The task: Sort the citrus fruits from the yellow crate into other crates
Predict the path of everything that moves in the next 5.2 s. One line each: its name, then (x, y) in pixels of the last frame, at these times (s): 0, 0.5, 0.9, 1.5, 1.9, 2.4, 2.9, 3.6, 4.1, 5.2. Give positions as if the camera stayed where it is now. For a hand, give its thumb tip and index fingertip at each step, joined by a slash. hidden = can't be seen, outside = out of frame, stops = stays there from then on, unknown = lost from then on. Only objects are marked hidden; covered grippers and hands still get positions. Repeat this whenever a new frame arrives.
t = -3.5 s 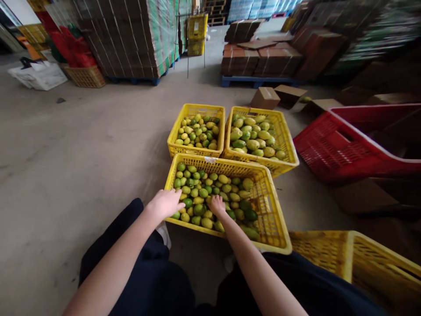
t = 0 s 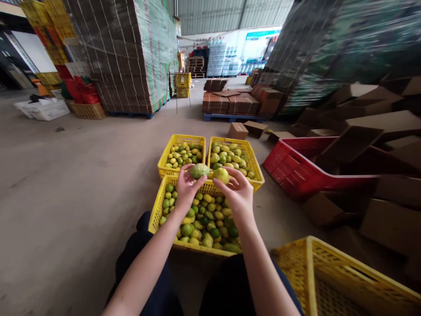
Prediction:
large yellow lemon: (221, 176) (224, 176) (224, 176) (223, 185) (228, 191) (221, 191) (222, 191) (220, 190) (222, 191) (216, 184)
mottled green lemon: (200, 171) (207, 172) (206, 172) (200, 178) (193, 185) (192, 182) (192, 181) (192, 180) (190, 181) (190, 176)
left hand: (206, 177)/(195, 167) (217, 178)/(207, 163) (208, 172)/(207, 165) (194, 170)/(205, 175) (196, 171)/(200, 177) (190, 170)/(197, 174) (189, 171)/(197, 172) (188, 170)/(197, 170) (187, 172)/(193, 174) (183, 172)/(200, 175)
right hand: (214, 179)/(222, 170) (218, 179)/(225, 170) (220, 178)/(225, 170) (226, 177)/(219, 177) (225, 174)/(221, 179) (220, 175)/(215, 179) (221, 180)/(215, 178) (221, 180)/(215, 179) (220, 182)/(217, 180) (221, 177)/(211, 180)

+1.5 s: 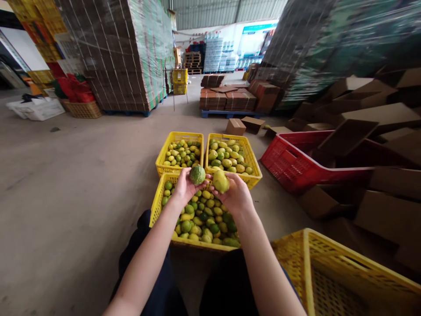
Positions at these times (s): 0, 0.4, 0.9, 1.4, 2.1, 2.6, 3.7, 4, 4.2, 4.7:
large yellow lemon: (220, 181) (225, 187) (219, 186) (219, 187) (218, 186) (220, 187) (214, 180) (212, 181) (217, 175) (213, 174)
mottled green lemon: (197, 175) (190, 181) (189, 179) (190, 177) (190, 177) (188, 178) (188, 173) (189, 172) (191, 168) (197, 172)
left hand: (191, 167)/(202, 171) (194, 168)/(198, 174) (188, 167)/(194, 171) (186, 168)/(195, 169) (185, 167)/(194, 167) (184, 169)/(191, 171) (180, 169)/(197, 171) (183, 166)/(196, 171) (197, 170)/(190, 164) (205, 181)/(198, 165)
right hand: (223, 173)/(216, 173) (223, 170)/(219, 175) (218, 172)/(213, 175) (219, 176)/(213, 174) (219, 176)/(213, 176) (218, 178)/(214, 177) (219, 173)/(209, 176) (214, 172)/(212, 175) (208, 176)/(223, 169) (209, 181)/(215, 167)

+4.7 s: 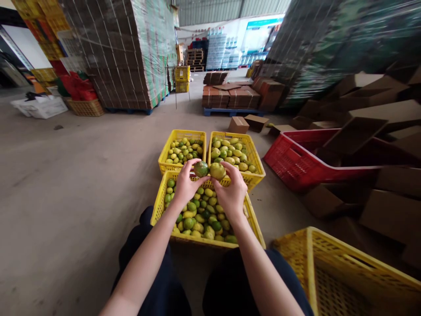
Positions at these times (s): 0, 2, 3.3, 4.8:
large yellow lemon: (217, 171) hidden (210, 177) (198, 180)
mottled green lemon: (201, 169) (204, 169) (198, 177) (227, 182)
left hand: (209, 178)/(202, 162) (199, 166)/(201, 167) (193, 168)/(202, 170) (197, 171)/(201, 166)

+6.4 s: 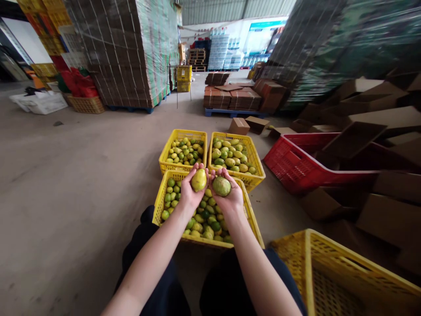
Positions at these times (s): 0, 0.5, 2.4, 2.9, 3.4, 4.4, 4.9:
large yellow lemon: (199, 181) (170, 172) hidden hidden hidden hidden hidden
mottled green lemon: (221, 186) (195, 204) hidden hidden hidden hidden hidden
left hand: (197, 170)/(197, 166) (168, 164)/(167, 160) (199, 195)/(208, 190) unknown
right hand: (222, 172)/(225, 168) (196, 196)/(192, 192) (233, 184)/(235, 183) (236, 190)/(239, 187) (236, 186)/(236, 183) (236, 181)/(237, 182) (237, 183)/(238, 184)

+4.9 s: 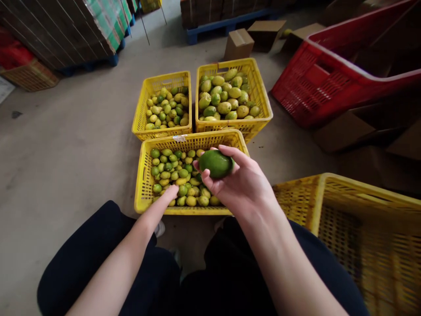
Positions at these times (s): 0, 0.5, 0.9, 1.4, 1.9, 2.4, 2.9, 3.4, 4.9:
large dark green lemon: (216, 164) (222, 158) (214, 163) (236, 152) (212, 153) (213, 160) (208, 157) (206, 157) (210, 163)
small yellow lemon: hidden (177, 183) (174, 149) (176, 154) (177, 145) (179, 150) (175, 147) (169, 142) (156, 158)
right hand: (218, 148)/(219, 149) (233, 141)/(229, 140) (230, 148)/(211, 144) (263, 133)/(240, 135) (235, 113)/(206, 135) (224, 133)/(214, 136) (215, 134)/(203, 135) (214, 136)/(202, 136) (207, 135)/(194, 144)

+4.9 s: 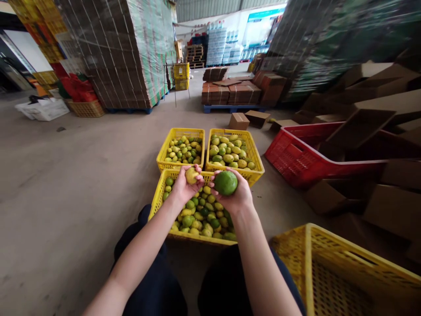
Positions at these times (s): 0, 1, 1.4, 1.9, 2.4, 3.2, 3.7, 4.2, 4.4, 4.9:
large dark green lemon: (226, 183) (218, 178) (220, 180) (219, 184) (219, 182) (211, 171) (211, 171) (206, 173) (206, 173) (210, 174)
small yellow lemon: (191, 176) (189, 181) (188, 184) (188, 186) (189, 185) (189, 175) stops
left hand: (193, 165)/(196, 165) (191, 169)/(191, 169) (190, 169)/(187, 174) (192, 168)/(190, 176) (192, 171)/(191, 174) (187, 170)/(196, 170) (184, 170)/(192, 171) (188, 167)/(192, 172) (186, 167)/(192, 172) (184, 169)/(193, 172)
right hand: (225, 168)/(219, 171) (221, 165)/(213, 166) (223, 167)/(215, 168) (220, 169)/(212, 174) (219, 168)/(213, 171) (217, 164)/(204, 167) (217, 163)/(207, 170) (208, 168)/(203, 168) (208, 168)/(204, 169) (214, 165)/(207, 170)

